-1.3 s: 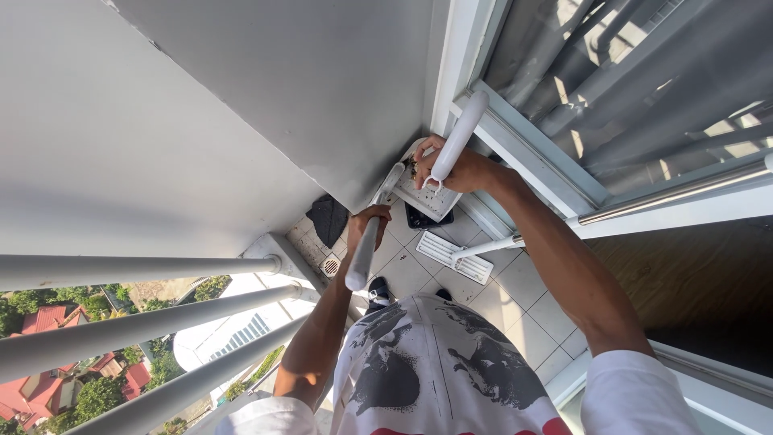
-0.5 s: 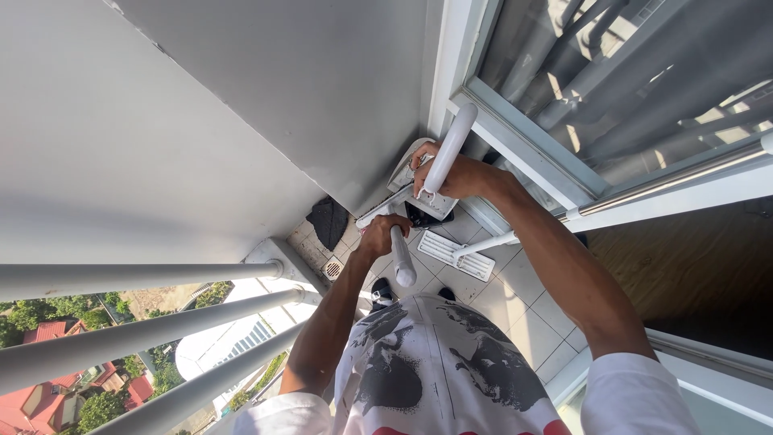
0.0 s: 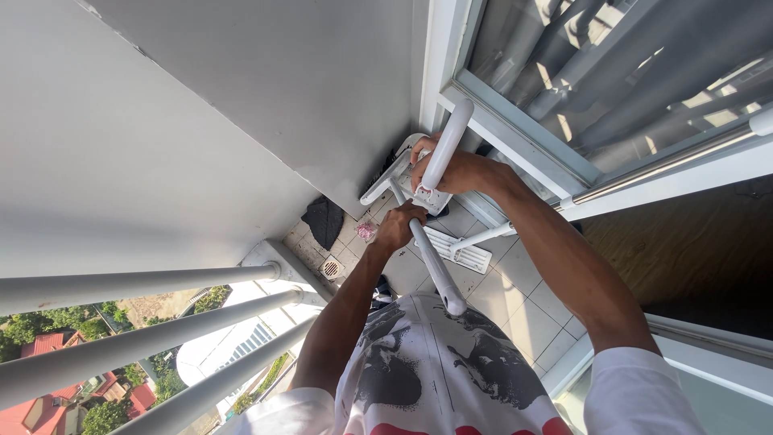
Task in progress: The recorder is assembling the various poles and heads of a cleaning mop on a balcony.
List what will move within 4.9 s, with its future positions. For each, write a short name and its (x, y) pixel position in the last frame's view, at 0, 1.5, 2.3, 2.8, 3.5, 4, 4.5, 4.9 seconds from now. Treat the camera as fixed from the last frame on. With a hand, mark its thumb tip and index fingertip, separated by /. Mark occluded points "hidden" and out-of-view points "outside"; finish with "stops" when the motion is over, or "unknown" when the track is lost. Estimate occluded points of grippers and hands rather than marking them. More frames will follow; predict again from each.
white long-handled broom: (402, 203) (402, 225) (406, 230) (414, 216) (413, 235) (414, 223) (405, 237) (367, 226)
left hand: (418, 225)/(422, 222) (416, 246)/(419, 246) (420, 262)/(423, 260) (428, 239)/(430, 239) (427, 265)/(431, 262) (428, 247)/(438, 244) (416, 259)/(421, 257) (374, 240)/(376, 240)
right hand: (431, 192)/(419, 192) (434, 190)/(425, 189) (431, 193)/(431, 191) (430, 200)/(432, 200) (439, 199)/(436, 199) (436, 205)/(431, 201) (445, 198)/(442, 197) (454, 191)/(442, 181)

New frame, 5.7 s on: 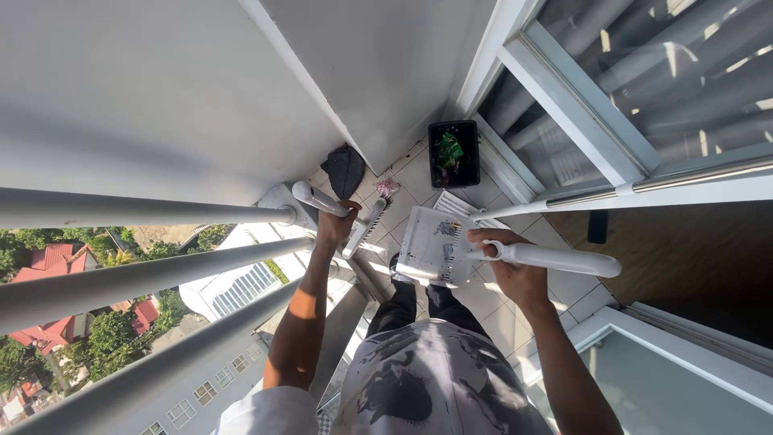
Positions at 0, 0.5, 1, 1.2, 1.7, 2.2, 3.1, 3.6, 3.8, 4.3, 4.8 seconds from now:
white long-handled broom: (356, 219) (341, 204) (346, 206) (349, 212) (361, 212) (358, 192) (451, 204) (460, 180) (466, 180) (435, 203) (350, 251)
white long-handled dustpan: (437, 247) (403, 219) (388, 215) (389, 214) (396, 217) (419, 231) (495, 227) (492, 226) (495, 225) (489, 227) (417, 263)
crumpled pink wrapper: (388, 187) (388, 187) (388, 187) (388, 187) (394, 201) (400, 210) (486, 196) hidden hidden hidden (425, 181)
left hand: (355, 210)/(357, 207) (343, 195)/(345, 193) (361, 212)/(362, 208) (360, 218)/(362, 221) (363, 206)/(360, 205) (354, 175)/(346, 174) (441, 190)/(435, 181) (495, 189)/(512, 161) (483, 189)/(500, 167) (439, 177)/(427, 166) (347, 220)/(333, 212)
right hand: (481, 248)/(480, 242) (428, 235)/(431, 233) (414, 237)/(415, 231) (412, 235)/(415, 231) (431, 236)/(436, 230) (484, 217)/(492, 209) (593, 178)/(606, 165) (584, 178)/(599, 163) (588, 177)/(599, 165) (598, 200)/(614, 182) (490, 231)/(497, 222)

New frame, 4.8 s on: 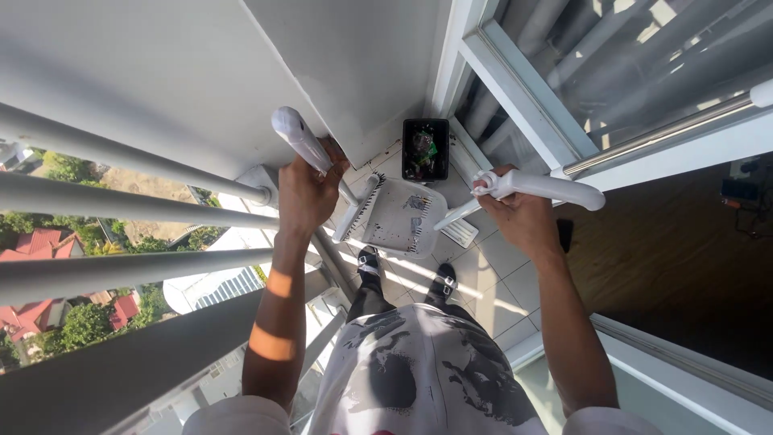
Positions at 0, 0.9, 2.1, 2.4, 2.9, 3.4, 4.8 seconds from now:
white long-handled broom: (345, 193) (203, 244) (75, 92) (82, 81) (115, 101) (117, 97) (158, 64)
white long-handled dustpan: (405, 219) (311, 216) (175, 109) (173, 101) (181, 101) (176, 105) (191, 108)
left hand: (346, 162)/(335, 154) (223, 215)/(219, 220) (124, 103)/(121, 110) (127, 92)/(126, 99) (145, 118)/(145, 125) (149, 109)/(149, 117) (158, 128)/(169, 130)
right hand: (474, 193)/(481, 186) (339, 189)/(336, 179) (172, 90)/(165, 79) (169, 95)/(162, 83) (178, 99)/(173, 91) (162, 100)/(162, 91) (168, 117)/(171, 111)

